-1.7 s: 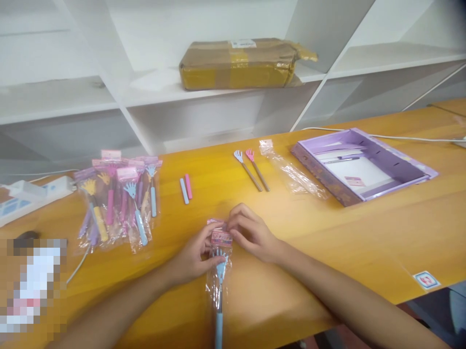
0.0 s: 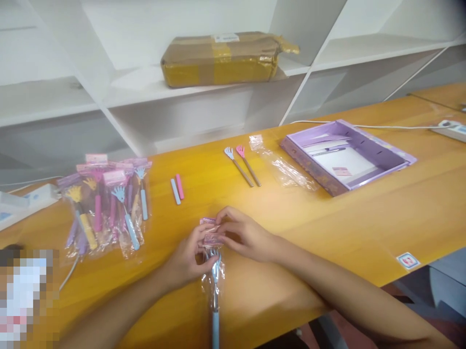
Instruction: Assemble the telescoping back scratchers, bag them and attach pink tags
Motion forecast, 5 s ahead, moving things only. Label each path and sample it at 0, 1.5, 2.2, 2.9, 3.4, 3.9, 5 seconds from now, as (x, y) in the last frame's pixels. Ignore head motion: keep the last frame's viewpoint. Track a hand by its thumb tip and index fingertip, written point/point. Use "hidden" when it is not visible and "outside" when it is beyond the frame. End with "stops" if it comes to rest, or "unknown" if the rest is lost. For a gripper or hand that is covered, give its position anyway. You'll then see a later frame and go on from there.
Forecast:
blue claw scratcher with metal shaft: (215, 279) (213, 285) (213, 283) (235, 255) (230, 248) (230, 241) (240, 256)
light blue handle grip: (216, 329) (209, 339) (206, 338) (212, 277) (203, 282) (204, 280) (210, 255)
clear plastic bag: (214, 291) (212, 296) (210, 297) (273, 204) (297, 155) (288, 166) (288, 171)
pink paper tag: (212, 236) (221, 231) (208, 227) stops
left hand: (218, 257)/(215, 228) (218, 269)/(219, 232) (216, 265)/(208, 236) (225, 288)/(227, 286) (221, 275)/(223, 281) (219, 264)/(229, 265) (196, 253)/(200, 259)
right hand: (220, 238)/(215, 239) (227, 223)/(229, 226) (233, 220)/(226, 227) (304, 166)/(287, 179) (296, 137)/(296, 144) (283, 154)/(284, 153) (210, 251)/(231, 264)

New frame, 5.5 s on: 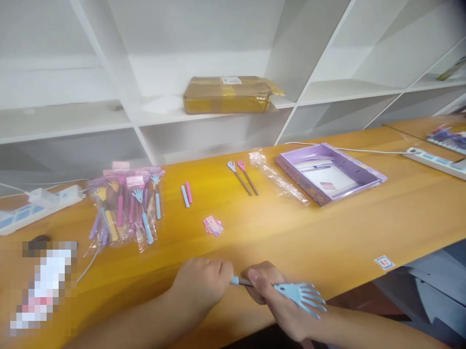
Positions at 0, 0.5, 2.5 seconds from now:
blue claw scratcher with metal shaft: (275, 287) (278, 279) (337, 264)
light blue handle grip: (230, 279) (226, 273) (166, 207)
left hand: (213, 269)/(215, 279) (210, 272)/(215, 277) (167, 211)/(164, 210)
right hand: (251, 269)/(267, 295) (262, 269)/(252, 292) (327, 254)/(326, 273)

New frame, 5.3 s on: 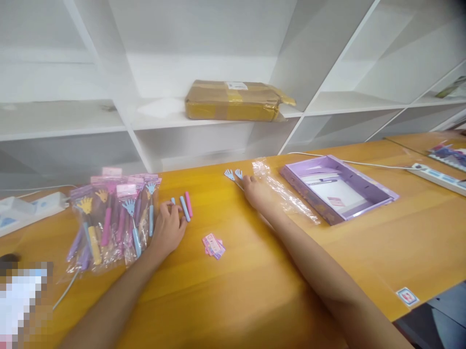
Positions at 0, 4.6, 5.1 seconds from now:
left hand: (182, 216)/(180, 210) (236, 288)/(229, 281) (236, 292)/(224, 302)

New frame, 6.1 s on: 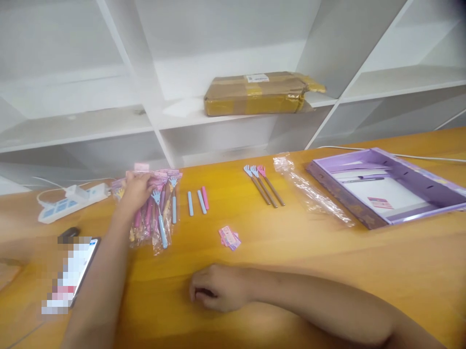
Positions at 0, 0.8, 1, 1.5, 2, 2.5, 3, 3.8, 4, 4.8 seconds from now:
blue claw scratcher with metal shaft: (159, 206) (245, 289) (246, 282) (246, 280) (248, 286) (251, 285) (252, 292) (253, 289) (253, 289) (248, 298)
light blue handle grip: (163, 232) (244, 342) (245, 332) (246, 336) (249, 340) (250, 339) (252, 345) (252, 343) (253, 343) outside
clear plastic bag: (159, 217) (241, 299) (243, 291) (244, 297) (246, 300) (249, 301) (250, 307) stops
pink paper tag: (154, 181) (236, 242) (239, 239) (240, 244) (244, 247) (246, 249) (249, 253) (248, 254) (248, 254) (240, 231)
left hand: (155, 185)/(156, 179) (242, 256)/(239, 238) (242, 255)/(241, 240) (242, 262)/(244, 246) (245, 267)/(246, 253) (245, 270)/(240, 243) (245, 275)/(247, 251) (245, 276)/(245, 240) (245, 277)/(246, 241) (246, 278)/(261, 277)
right hand: (203, 299)/(195, 306) (240, 247)/(237, 235) (247, 247)/(239, 233) (248, 252)/(242, 238) (250, 244)/(245, 238) (253, 237)/(250, 222) (254, 232)/(250, 223) (256, 249)/(254, 248) (255, 251)/(253, 250) (242, 228)/(244, 231)

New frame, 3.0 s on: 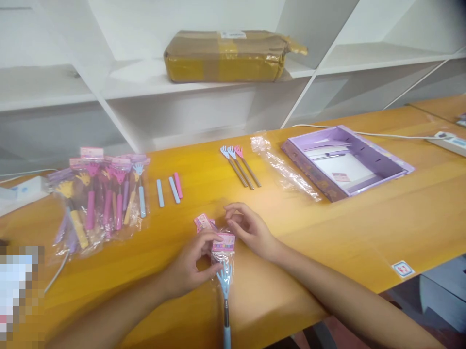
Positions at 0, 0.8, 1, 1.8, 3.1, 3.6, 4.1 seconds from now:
blue claw scratcher with metal shaft: (225, 292) (225, 292) (224, 292) (220, 303) (225, 256) (222, 242) (221, 235)
light blue handle grip: (227, 337) (227, 338) (228, 338) (227, 347) (210, 275) (210, 266) (210, 262)
clear plastic bag: (225, 300) (225, 300) (225, 300) (225, 301) (238, 230) (283, 154) (286, 162)
pink paper tag: (224, 243) (223, 245) (222, 246) (215, 221) (208, 224) stops
left hand: (220, 267)/(222, 241) (220, 268)/(220, 230) (220, 268)/(221, 231) (220, 271)/(236, 267) (225, 296)/(222, 290) (221, 280)/(213, 278) (219, 275)/(211, 274)
right hand: (228, 221)/(225, 212) (230, 239)/(229, 238) (230, 242)/(228, 241) (216, 218)/(219, 220) (251, 201)/(240, 202) (280, 118)/(282, 134) (271, 147)/(286, 143)

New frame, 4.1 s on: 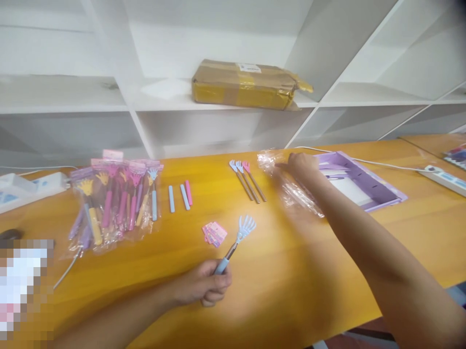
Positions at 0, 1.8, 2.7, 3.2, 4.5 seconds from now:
blue claw scratcher with metal shaft: (237, 241) (243, 246) hidden hidden (255, 184)
light blue handle grip: (220, 269) (213, 252) (163, 238) (171, 183) (182, 192)
left hand: (232, 280)/(221, 281) (218, 257)/(213, 263) (166, 240)/(161, 249) (170, 198)/(176, 187) (174, 202)/(172, 202)
right hand: (277, 164)/(292, 162) (219, 250)/(222, 267) unknown

